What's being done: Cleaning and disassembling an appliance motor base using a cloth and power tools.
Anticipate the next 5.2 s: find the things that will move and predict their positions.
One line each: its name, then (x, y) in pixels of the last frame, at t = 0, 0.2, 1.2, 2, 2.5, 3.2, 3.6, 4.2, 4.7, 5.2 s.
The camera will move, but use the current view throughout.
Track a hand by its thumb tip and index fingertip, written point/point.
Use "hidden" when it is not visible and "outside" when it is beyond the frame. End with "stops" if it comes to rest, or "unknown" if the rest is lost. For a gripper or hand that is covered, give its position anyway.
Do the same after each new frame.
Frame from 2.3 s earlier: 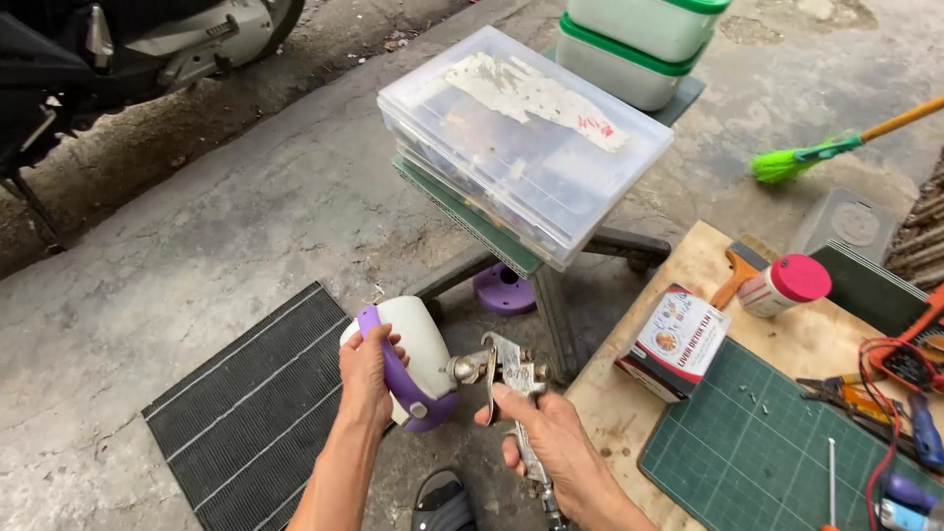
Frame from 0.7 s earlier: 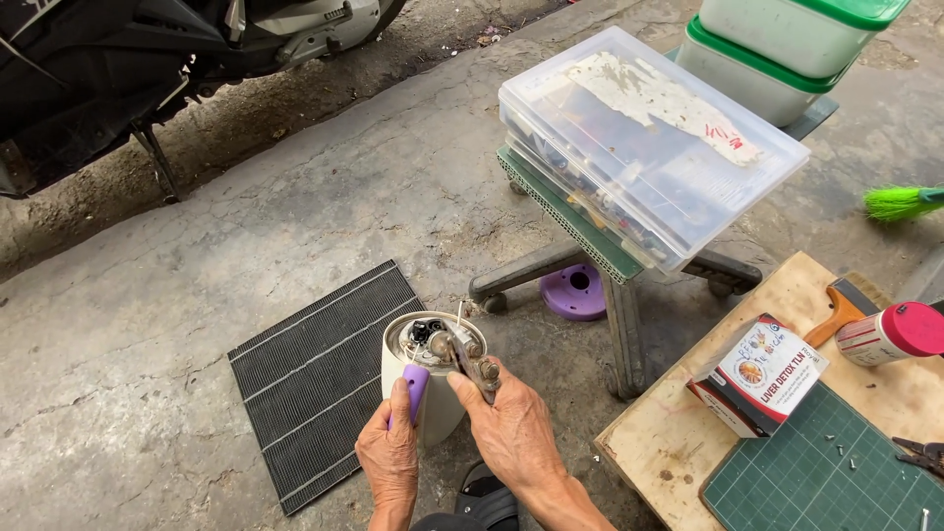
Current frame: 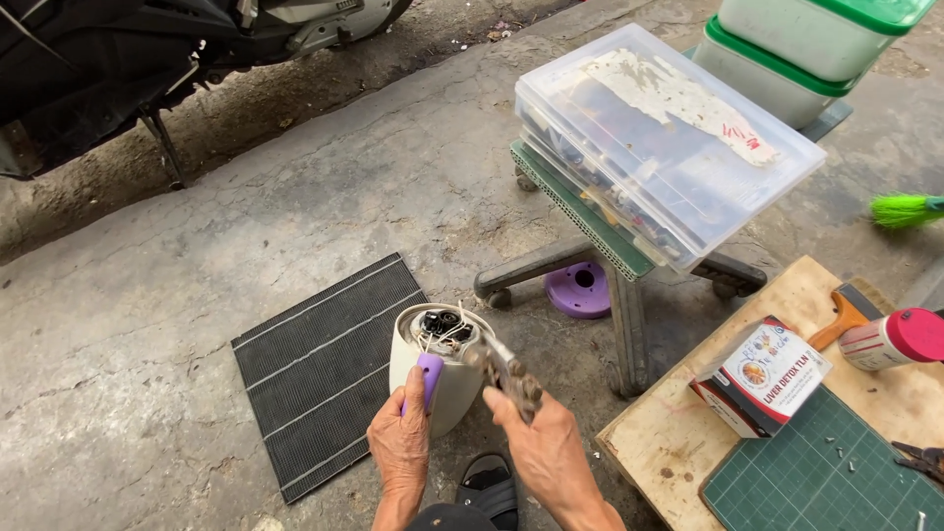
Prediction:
white electric kettle with purple handle: (438, 369) (443, 365) (433, 363) (427, 366) (429, 368) (429, 368) (437, 359) (457, 366) (434, 379) (431, 384)
metal air spray gun: (506, 375) (549, 401) (505, 498) (400, 514) (315, 527) outside (432, 517) (600, 435) (538, 407) (492, 379)
left hand: (416, 375)/(427, 420) (415, 371)/(431, 408) (403, 338)/(429, 382) (409, 360)/(434, 386) (413, 361)/(440, 387) (415, 361)/(441, 391) (462, 376)/(461, 391) (462, 393)/(447, 424) (461, 434)/(454, 450) (470, 442)/(463, 453)
right hand: (493, 393)/(501, 429) (531, 423)/(525, 447) outside/(514, 491) outside/(405, 498) outside/(336, 509) outside outside/(426, 521) (573, 443)/(556, 475) (512, 421)/(511, 466) (473, 396)/(486, 435)

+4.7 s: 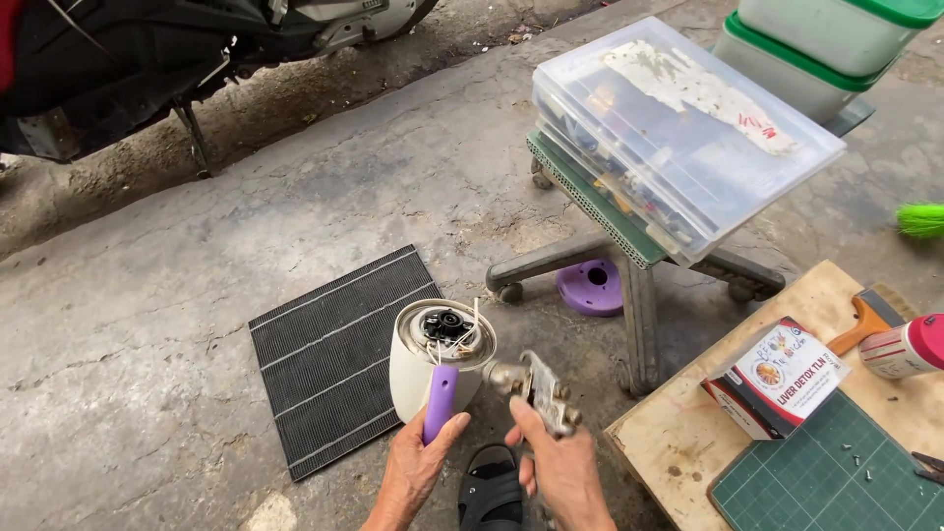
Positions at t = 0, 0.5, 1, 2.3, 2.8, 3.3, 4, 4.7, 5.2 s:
white electric kettle with purple handle: (440, 363) (436, 367) (437, 367) (403, 408) (411, 406) (410, 408) (409, 404) (415, 400) (417, 400)
metal air spray gun: (540, 392) (495, 361) (474, 369) (520, 441) (507, 452) (471, 426) (441, 406) (447, 411) (410, 446)
left hand: (464, 417)/(456, 433) (472, 426)/(464, 437) (475, 427)/(472, 429) (424, 482)/(402, 493) (423, 475)/(343, 431) (427, 473)/(340, 427) (425, 467)/(345, 422) (429, 466)/(349, 417) (389, 452)/(348, 419)
right hand: (514, 404)/(510, 449) (475, 376)/(487, 415) (464, 384)/(468, 398) (493, 460)/(486, 490) (485, 469)/(483, 508) (446, 452)/(464, 491) (421, 424)/(440, 445) (426, 433)/(441, 447) (402, 473)/(421, 447)

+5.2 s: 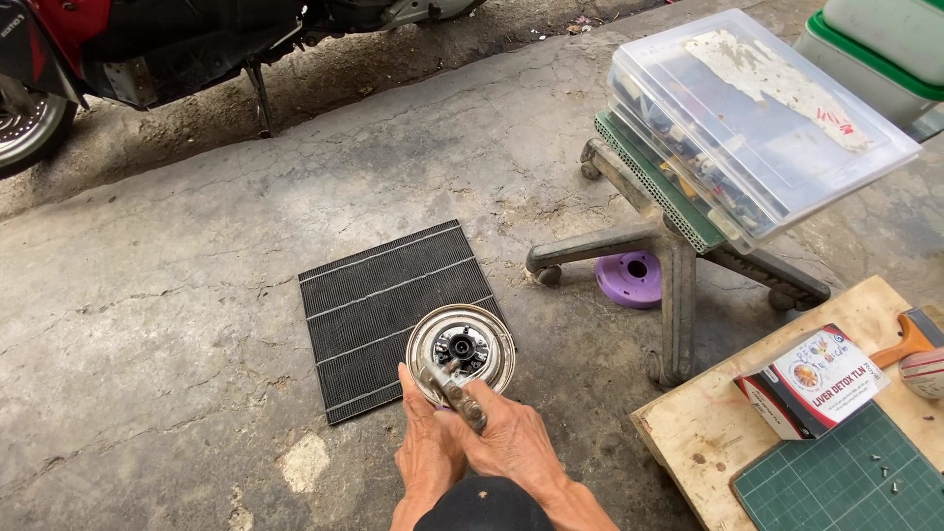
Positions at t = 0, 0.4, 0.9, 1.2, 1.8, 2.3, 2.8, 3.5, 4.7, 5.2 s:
white electric kettle with purple handle: (460, 357) (453, 357) (455, 355) (463, 354) (460, 359) (459, 365) (469, 371) stops
metal air spray gun: (454, 395) (514, 375) (508, 403) (558, 409) (564, 415) (565, 414) (565, 407) (550, 385) (593, 400) (588, 403)
left hand: (434, 399)/(393, 368) (463, 420)/(390, 369) (467, 416)/(391, 367) (467, 418)/(396, 362) (466, 424)/(395, 368) (466, 431)/(393, 373) (484, 428)/(407, 374) stops
right hand: (448, 417)/(463, 398) (488, 391)/(506, 384) (492, 417)/(506, 405) (531, 427)/(567, 431) (540, 422)/(528, 472) (541, 423)/(526, 469) (542, 418)/(524, 458) (525, 401)/(532, 448) (570, 408)/(545, 443) (566, 413)/(545, 447)

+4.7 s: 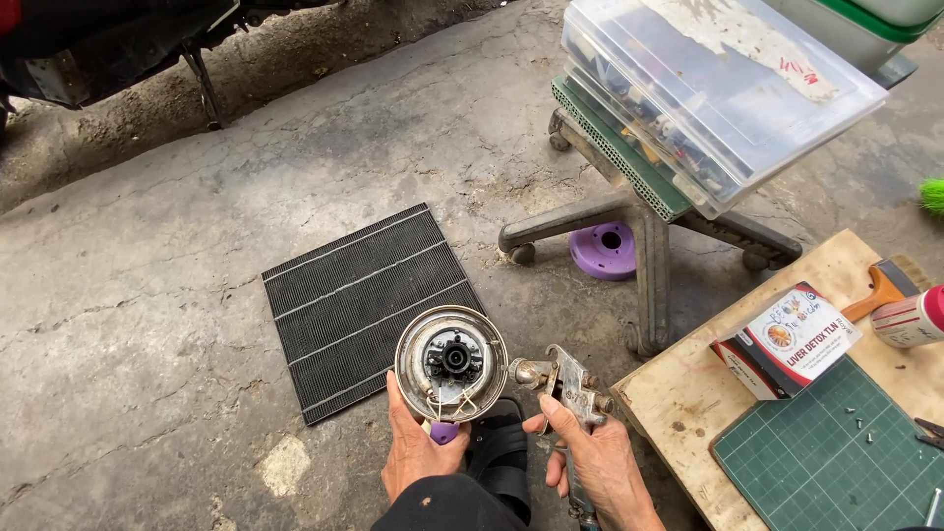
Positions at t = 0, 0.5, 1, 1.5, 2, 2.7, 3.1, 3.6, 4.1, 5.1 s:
white electric kettle with purple handle: (450, 366) (447, 365) (437, 362) (439, 364) (455, 371) (448, 350) (448, 349) (446, 345) (445, 339) (439, 345)
metal air spray gun: (568, 385) (563, 389) (583, 380) (581, 386) (564, 385) (572, 365) (578, 367) (540, 355) (464, 364) (504, 362)
left hand: (469, 426)/(384, 372) (468, 422)/(379, 375) (463, 420)/(371, 378) (467, 419)/(374, 378) (395, 373)/(376, 353) (387, 348)/(381, 333) (404, 360)/(386, 346) (404, 350)/(388, 342) (400, 354)/(387, 341) (398, 359)/(384, 348)
right hand: (544, 395)/(522, 433) (541, 401)/(522, 436) (559, 387)/(555, 430) (560, 394)/(540, 419) (543, 391)/(522, 424) (545, 381)/(522, 407) (553, 383)/(538, 419) (519, 368)/(521, 418) (445, 385)/(460, 402) (481, 384)/(505, 417)

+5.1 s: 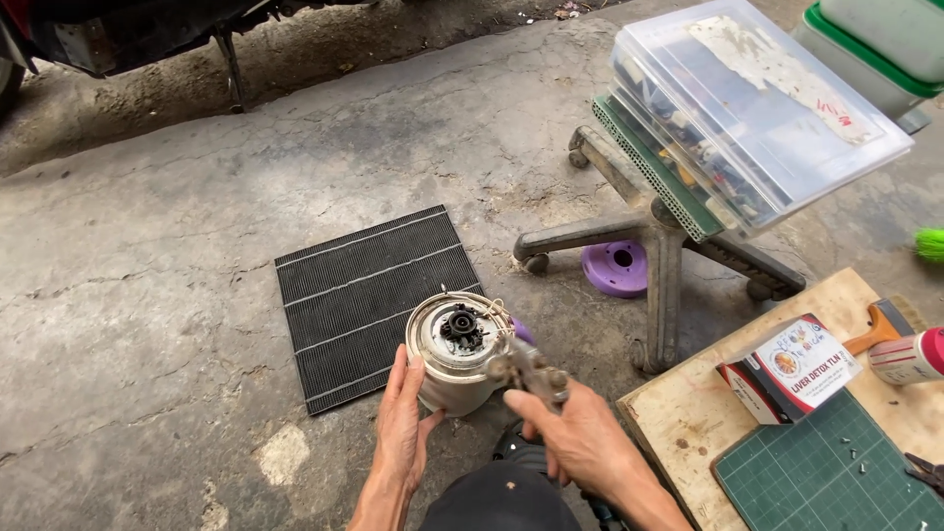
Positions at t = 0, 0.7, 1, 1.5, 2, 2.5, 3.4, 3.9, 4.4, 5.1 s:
metal air spray gun: (529, 373) (522, 377) (491, 350) (536, 368) (481, 381) (556, 384) (486, 364) (434, 346) (531, 392) (566, 391)
left hand: (420, 363)/(400, 350) (420, 369)/(400, 352) (419, 372)/(400, 354) (418, 374)/(399, 355) (415, 374)/(400, 357) (419, 377)/(399, 359) (415, 379)/(400, 358) (416, 386)/(399, 363) stops
right hand: (506, 394)/(528, 429) (497, 393)/(508, 436) (468, 371)/(480, 386) (511, 384)/(521, 414) (462, 401)/(467, 396) (528, 401)/(541, 441) (468, 384)/(477, 372) (430, 365)/(452, 374) (508, 415)/(519, 440) (538, 410)/(533, 448)

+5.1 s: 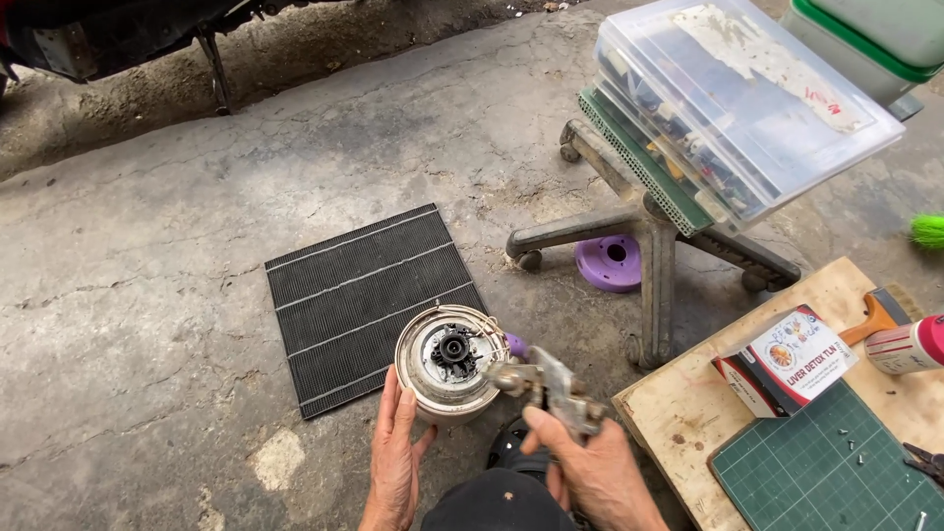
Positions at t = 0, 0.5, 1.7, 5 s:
white electric kettle with purple handle: (450, 363) (457, 371) (497, 358) (580, 320)
metal air spray gun: (556, 391) (598, 425) (565, 428) hidden
left hand: (409, 394)/(392, 366) (409, 401)/(392, 372) (452, 327)/(458, 308) (560, 323)/(581, 323)
right hand: (528, 411)/(523, 450) (573, 429)/(553, 468) (545, 445)/(542, 476) outside

